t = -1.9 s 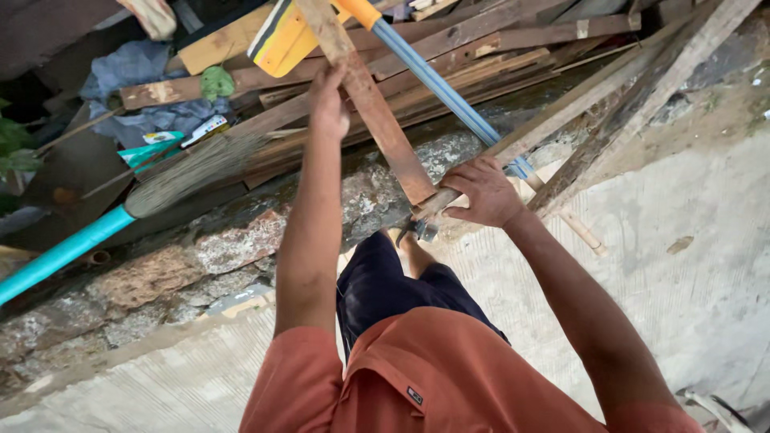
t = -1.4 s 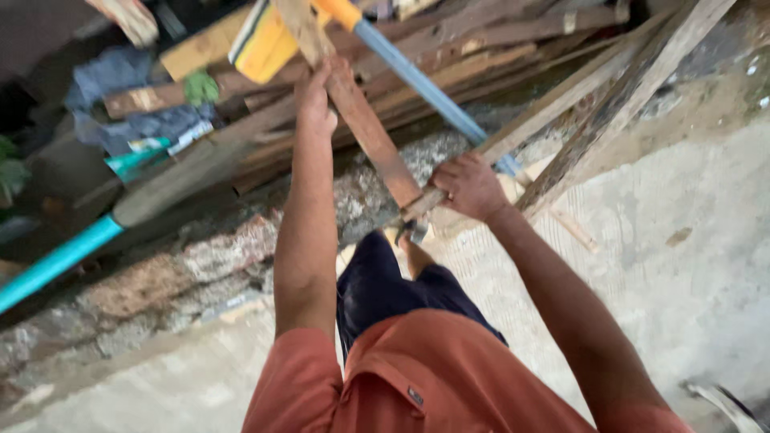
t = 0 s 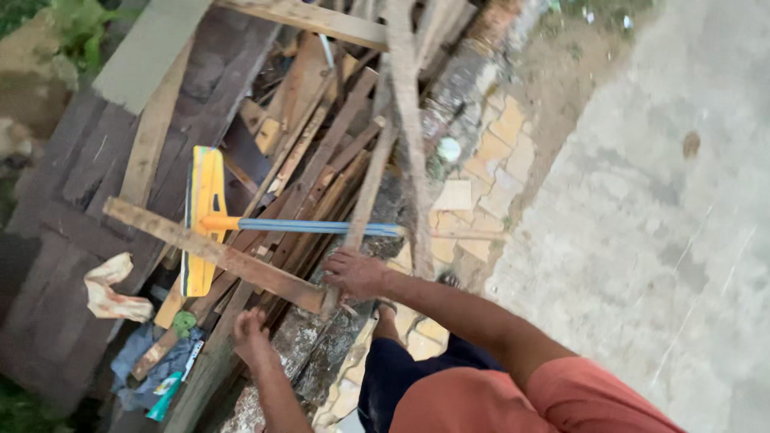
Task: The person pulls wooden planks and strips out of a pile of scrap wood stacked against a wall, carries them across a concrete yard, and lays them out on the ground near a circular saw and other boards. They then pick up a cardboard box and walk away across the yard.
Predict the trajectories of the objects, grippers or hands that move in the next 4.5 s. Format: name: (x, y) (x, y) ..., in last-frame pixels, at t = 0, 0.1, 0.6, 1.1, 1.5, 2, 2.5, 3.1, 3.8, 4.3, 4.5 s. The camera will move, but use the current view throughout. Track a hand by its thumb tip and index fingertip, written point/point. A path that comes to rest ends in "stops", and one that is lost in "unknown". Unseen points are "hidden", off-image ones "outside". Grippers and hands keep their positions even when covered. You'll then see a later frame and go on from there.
long nailed wooden frame: (383, 144) (371, 100) stops
left hand: (249, 307)/(246, 304) (274, 302)/(267, 299) (450, 229)/(431, 219) (478, 197)/(459, 193) (487, 185)/(475, 184) (488, 93)/(473, 92) (467, 88)/(458, 100) (472, 115)/(467, 127) outside outside outside
right hand: (346, 299)/(321, 280) (369, 312)/(348, 294) (540, 304)/(528, 289) (634, 265)/(631, 254) (630, 264)/(619, 262) (614, 99)/(607, 89) (557, 16)/(547, 4) outside outside outside outside

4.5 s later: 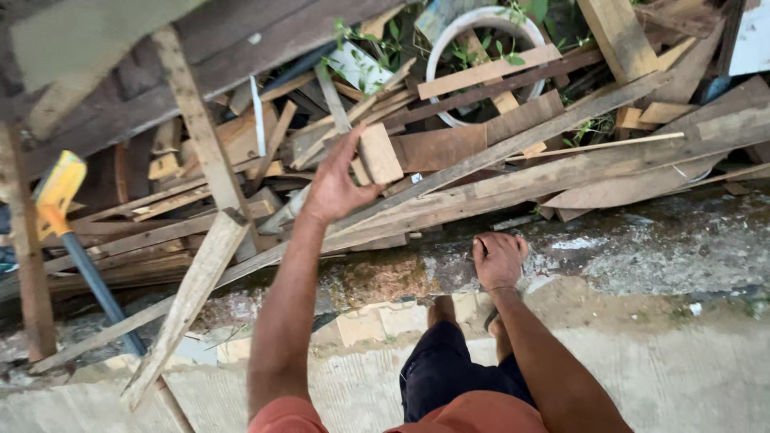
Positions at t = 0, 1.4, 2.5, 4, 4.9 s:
long nailed wooden frame: (361, 216) (361, 216) (361, 216) (361, 216) (426, 190)
short wide pale board: (377, 154) (434, 317) (561, 262) (661, 237) (675, 258)
left hand: (382, 188)/(362, 121) (389, 308)/(430, 252) (525, 271)/(533, 264) (537, 293)/(532, 282) (431, 179)/(433, 174)
right hand: (476, 241)/(478, 238) (490, 249)/(486, 234) (562, 334)/(571, 312) (674, 198)/(705, 189) (688, 223)/(712, 216)

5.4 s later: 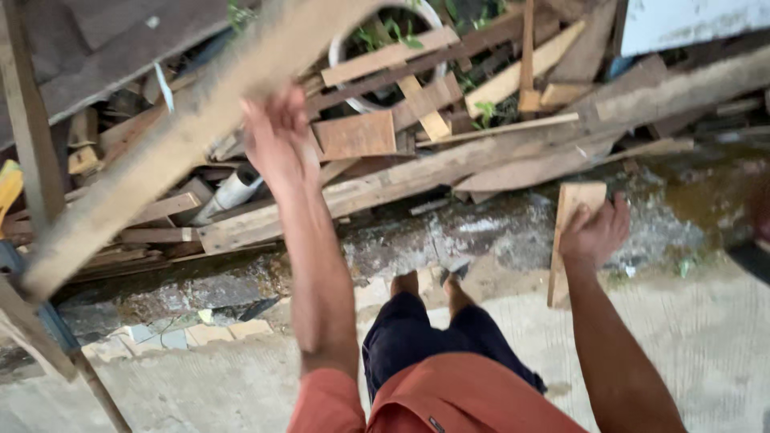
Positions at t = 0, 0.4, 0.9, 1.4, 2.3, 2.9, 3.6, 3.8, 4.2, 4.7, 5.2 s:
long nailed wooden frame: (205, 120) (232, 110) (263, 99) (263, 99) (263, 99) (263, 99) (263, 99) (263, 99) hidden hidden hidden
short wide pale board: (571, 238) (571, 240) (570, 242) (567, 239) (566, 226) (570, 214) (579, 212) (582, 210) (585, 235) (587, 246) (587, 246)
short pale yellow slat: (523, 70) (523, 70) (523, 70) (523, 70) (522, 73) (401, 95) (394, 92) stops
thin tan wood strip: (390, 57) (390, 57) (390, 57) (327, 27) (308, 7) stops
reddish-brown laminate panel: (355, 136) (355, 136) (355, 136) (297, 93) (306, 95) stops
right hand: (583, 205)/(605, 199) (582, 208)/(604, 203) (581, 211)/(601, 204) (573, 210)/(594, 203) (565, 205)/(588, 195) (558, 203)/(583, 194) (562, 193)/(590, 180) (563, 186)/(587, 179) (563, 244)/(578, 218) outside/(768, 268) outside

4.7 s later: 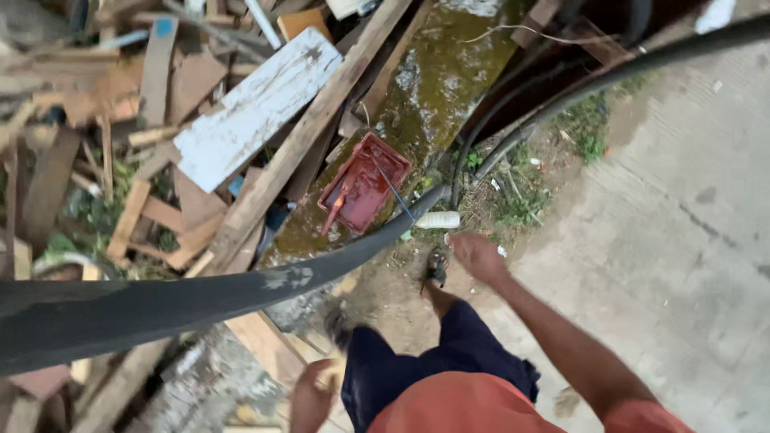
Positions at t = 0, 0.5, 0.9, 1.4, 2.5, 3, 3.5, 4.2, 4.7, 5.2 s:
orange-brown plank with nails: (397, 58) (397, 58) (397, 58) (397, 58) (397, 58) (418, 35) (411, 33) (420, 21) (445, 167) (442, 200)
left hand: (335, 373)/(332, 360) (453, 138)/(449, 128) (345, 43)/(343, 40) (317, 110)/(320, 115) (311, 271)/(308, 269) (392, 90)/(387, 83) (384, 89)/(380, 84) (413, 141)/(396, 130) (456, 281)/(431, 264) (428, 347)/(422, 332)
right hand: (452, 245)/(448, 236) (413, 65)/(409, 51) (435, 40)/(438, 22) (451, 44)/(448, 32) (443, 49)/(443, 46) (440, 48)/(440, 48) (436, 48)/(437, 49) (452, 14)/(445, 3) (449, 146)/(441, 139) (445, 229)/(440, 217)

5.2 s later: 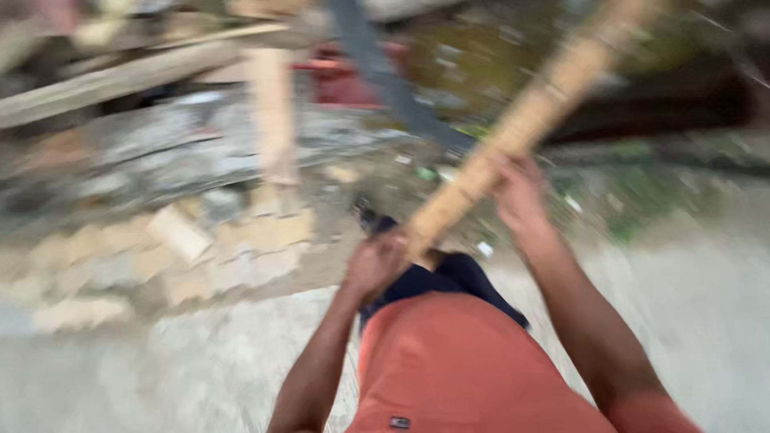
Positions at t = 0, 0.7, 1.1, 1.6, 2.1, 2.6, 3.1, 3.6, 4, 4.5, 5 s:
pale weathered plank with nail holes: outside outside outside outside outside outside outside outside outside (16, 126) outside
orange-brown plank with nails: (523, 126) (405, 226) (368, 189) (194, 163) (167, 150) (57, 169) (43, 156) (43, 156) (43, 156) (76, 151) (62, 152)
left hand: (402, 240)/(404, 228) (311, 258)/(310, 225) (291, 255)/(272, 228) (222, 225)/(204, 217) (188, 237)/(166, 223) (26, 213)/(15, 193) outside outside outside (32, 201)/(11, 163) (33, 228)/(15, 202)
right hand: (498, 159)/(502, 147) (396, 233)/(400, 220) (318, 244)/(326, 231) (261, 191)/(261, 175) (298, 224)/(303, 214) (261, 207)/(269, 193) (103, 121)/(106, 100) (117, 130)/(120, 107) (114, 136)/(118, 115) (106, 129)/(108, 108) (100, 118)/(99, 101)

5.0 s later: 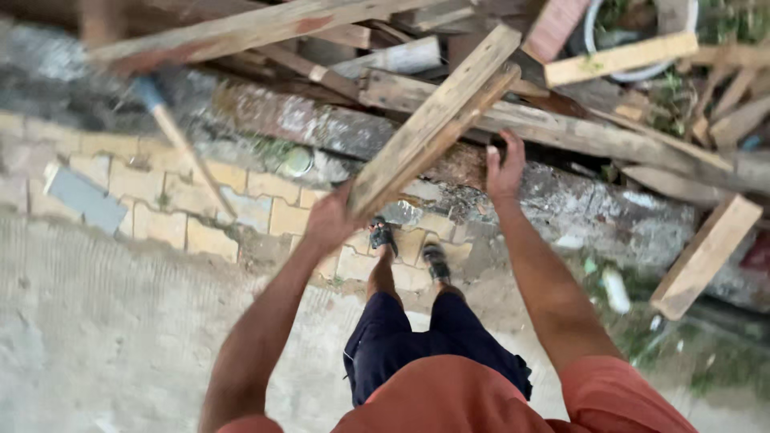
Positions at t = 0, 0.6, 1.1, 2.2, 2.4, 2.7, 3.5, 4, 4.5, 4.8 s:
pale weathered plank with nail holes: (415, 135) (355, 361) outside outside outside outside outside outside outside outside
orange-brown plank with nails: (427, 154) (382, 330) outside outside outside outside outside outside outside outside
left hand: (367, 222)/(350, 180) (412, 423)/(382, 389) outside outside outside outside outside outside outside outside
right hand: (491, 145)/(502, 129) (371, 362)/(346, 344) outside outside outside outside outside outside outside outside

